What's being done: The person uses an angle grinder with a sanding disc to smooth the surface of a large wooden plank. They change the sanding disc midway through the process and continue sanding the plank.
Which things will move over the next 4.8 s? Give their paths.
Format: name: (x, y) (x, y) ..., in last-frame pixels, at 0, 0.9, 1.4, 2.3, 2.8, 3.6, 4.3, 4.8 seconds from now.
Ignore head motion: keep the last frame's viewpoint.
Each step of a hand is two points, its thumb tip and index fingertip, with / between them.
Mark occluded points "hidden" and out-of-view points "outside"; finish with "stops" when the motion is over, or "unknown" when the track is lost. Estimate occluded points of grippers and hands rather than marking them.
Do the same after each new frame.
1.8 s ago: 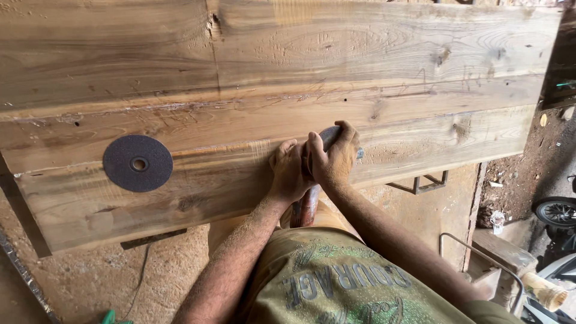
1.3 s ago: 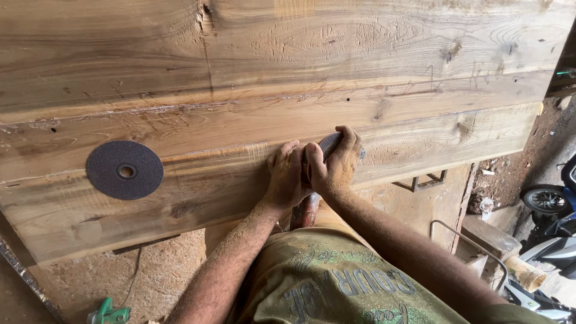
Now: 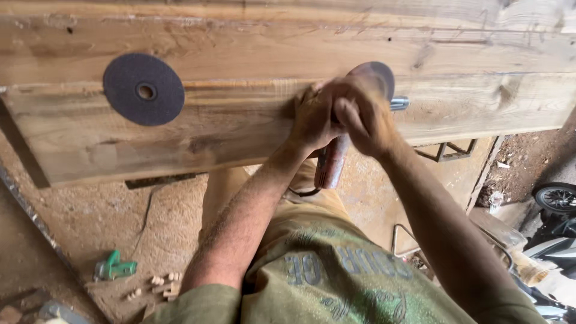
angle grinder: (334, 151) (336, 146) (333, 142) (334, 144) (335, 142) (332, 144) (306, 157) (326, 148)
worn grey grinding disc: (373, 83) (363, 94) (359, 90) (360, 92) (359, 90) (365, 90) (319, 94) (357, 102)
left hand: (354, 129)/(341, 85) (358, 128)/(335, 82) (352, 127)/(333, 83) (354, 127)/(332, 78) (354, 125)/(333, 79) (352, 130)/(332, 80) (372, 140)/(362, 101) (359, 134)/(344, 99)
right hand: (346, 107)/(331, 96) (398, 97)/(412, 71) (390, 104)/(410, 72) (382, 108)/(407, 77) (380, 100)/(407, 76) (351, 114)/(398, 64) (320, 110)/(333, 96) (356, 120)/(365, 99)

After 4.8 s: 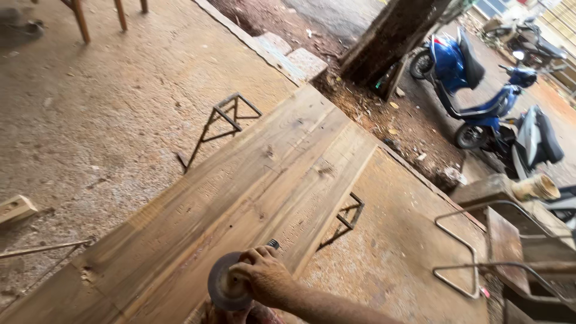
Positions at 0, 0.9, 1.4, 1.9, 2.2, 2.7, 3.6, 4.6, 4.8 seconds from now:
angle grinder: (252, 313) (263, 314) (263, 289) (264, 289) (262, 290) (264, 287) (263, 293) (256, 288) (255, 289)
worn grey grinding disc: (227, 282) (213, 282) (168, 319) (175, 315) (177, 311) (181, 311) (173, 319) hidden hidden
left hand: (261, 282)/(237, 265) (262, 275)/(231, 256) (258, 267)/(225, 252) (259, 265)/(222, 252) (255, 271)/(225, 252) (261, 269)/(224, 252) (254, 267)/(224, 255) (256, 275)/(222, 261) (256, 275)/(223, 261)
right hand: (237, 291)/(230, 273) (247, 277)/(232, 263) (236, 288)/(230, 229) (239, 287)/(229, 231) (238, 289)/(233, 227) (246, 258)/(230, 229) (236, 291)/(220, 238) (293, 180)/(287, 183) (293, 185)/(292, 186)

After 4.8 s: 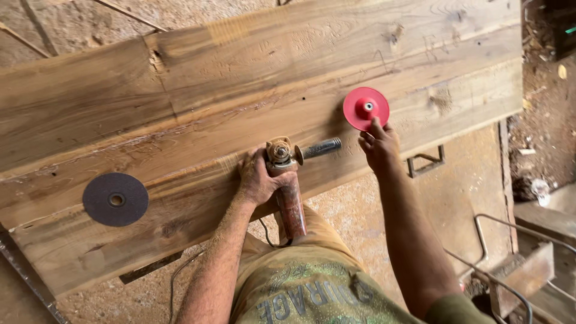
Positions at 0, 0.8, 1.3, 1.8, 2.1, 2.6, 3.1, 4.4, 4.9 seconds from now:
angle grinder: (287, 186) (288, 187) (288, 190) (287, 191) (289, 187) (287, 187) (286, 183) (285, 194) (288, 162)
worn grey grinding disc: hidden hidden (383, 111) (379, 120) (358, 112) (310, 111) stops
dark purple sanding disc: (116, 199) (116, 199) (116, 199) (116, 199) (116, 199) (116, 199) (116, 199) (116, 199) (102, 183)
red backing pad: (366, 109) (367, 111) (369, 111) (371, 111) (372, 112) (380, 116) (321, 129) (285, 146) (304, 135)
small round lock nut: hidden hidden hidden (380, 123) (341, 102) (332, 87) stops
right hand: (377, 118)/(374, 119) (348, 130)/(384, 92) (390, 112)/(391, 102) (387, 120)/(389, 106) (370, 121)/(374, 107) (396, 122)/(395, 122) (341, 134)/(342, 123) (311, 139)/(323, 121) (134, 204)/(124, 140)

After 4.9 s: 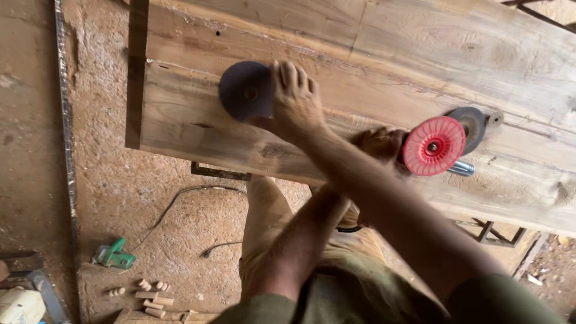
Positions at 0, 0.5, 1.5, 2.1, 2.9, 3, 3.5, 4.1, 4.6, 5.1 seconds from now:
angle grinder: (398, 162) (373, 206) (377, 192) (377, 193) (378, 189) stops
dark purple sanding disc: (249, 92) (347, 121) (414, 145) (416, 147) (404, 147) (406, 148) stops
red backing pad: (433, 146) (420, 148) (424, 125) (405, 150) (403, 148) (406, 149) hidden hidden hidden hidden
small round lock nut: (496, 119) (496, 119) (496, 119) (496, 119) (480, 115) (481, 118) (426, 151) stops
left hand: (413, 177)/(403, 135) (401, 174)/(397, 132) (397, 173)/(390, 140) (395, 177)/(390, 135) (398, 178)/(391, 135) (397, 178)/(390, 135) (399, 178)/(387, 135) (403, 178)/(389, 135) (402, 173)/(388, 135) (403, 173)/(393, 135)
right hand: (251, 125)/(279, 62) (355, 136)/(372, 122) (386, 171)/(439, 129) (390, 175)/(442, 140) (472, 116)/(489, 109) (470, 114)/(478, 114) (430, 156)/(424, 151) (422, 149)/(428, 142) (415, 155)/(432, 140) (412, 156)/(419, 140)

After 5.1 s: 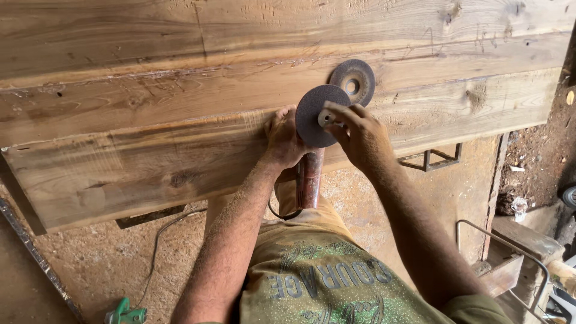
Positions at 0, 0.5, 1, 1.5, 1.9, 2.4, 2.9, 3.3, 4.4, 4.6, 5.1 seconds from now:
angle grinder: (311, 167) (313, 167) (313, 170) (322, 144) (323, 145) (321, 167) stops
dark purple sanding disc: (322, 116) (329, 116) (326, 120) (349, 136) (354, 142) (347, 133) (344, 130) (344, 131) (348, 133) (348, 130) (348, 128)
red backing pad: hidden hidden hidden (338, 136) (348, 141) hidden hidden hidden (327, 130) (326, 127) (327, 124)
small round lock nut: (327, 118) (336, 118) (335, 121) (354, 138) (359, 144) (351, 135) (355, 131) (353, 131) (354, 134) (353, 131) (353, 129)
left hand: (327, 144)/(307, 110) (336, 140)/(310, 110) (328, 145)/(306, 111) (348, 151)/(318, 122) (348, 153)/(321, 132) (342, 148)/(327, 127) stops
right hand: (323, 127)/(325, 109) (336, 124)/(342, 113) (335, 126)/(341, 113) (351, 146)/(364, 122) (356, 150)/(370, 128) (355, 140)/(358, 127) (346, 145)/(358, 126) (345, 143)/(359, 126) (356, 136)/(365, 134) (356, 141)/(357, 133) (366, 139)/(362, 135)

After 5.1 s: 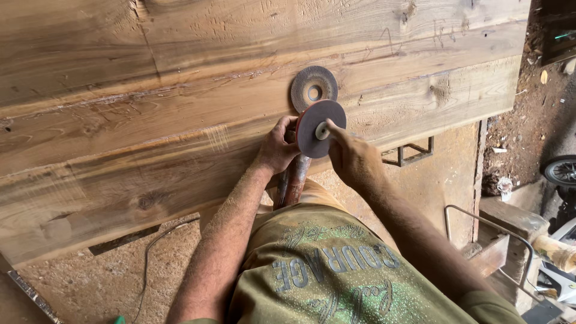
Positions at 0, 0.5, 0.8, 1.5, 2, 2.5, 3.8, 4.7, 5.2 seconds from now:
angle grinder: (298, 168) (298, 170) (299, 171) (301, 169) (298, 169) (299, 169) (297, 179) (296, 186) (294, 187)
left hand: (316, 146)/(301, 125) (317, 148)/(302, 123) (318, 148)/(302, 125) (322, 147)/(300, 124) (321, 150)/(301, 124) (318, 144)/(301, 125) (320, 159)/(302, 122) (325, 159)/(304, 120) (324, 152)/(305, 123)
right hand: (338, 139)/(336, 135) (328, 150)/(325, 120) (326, 154)/(347, 133) (319, 153)/(334, 101) (312, 148)/(333, 97) (304, 134)/(315, 101) (339, 118)/(333, 118) (314, 144)/(323, 114) (319, 122)/(333, 100)

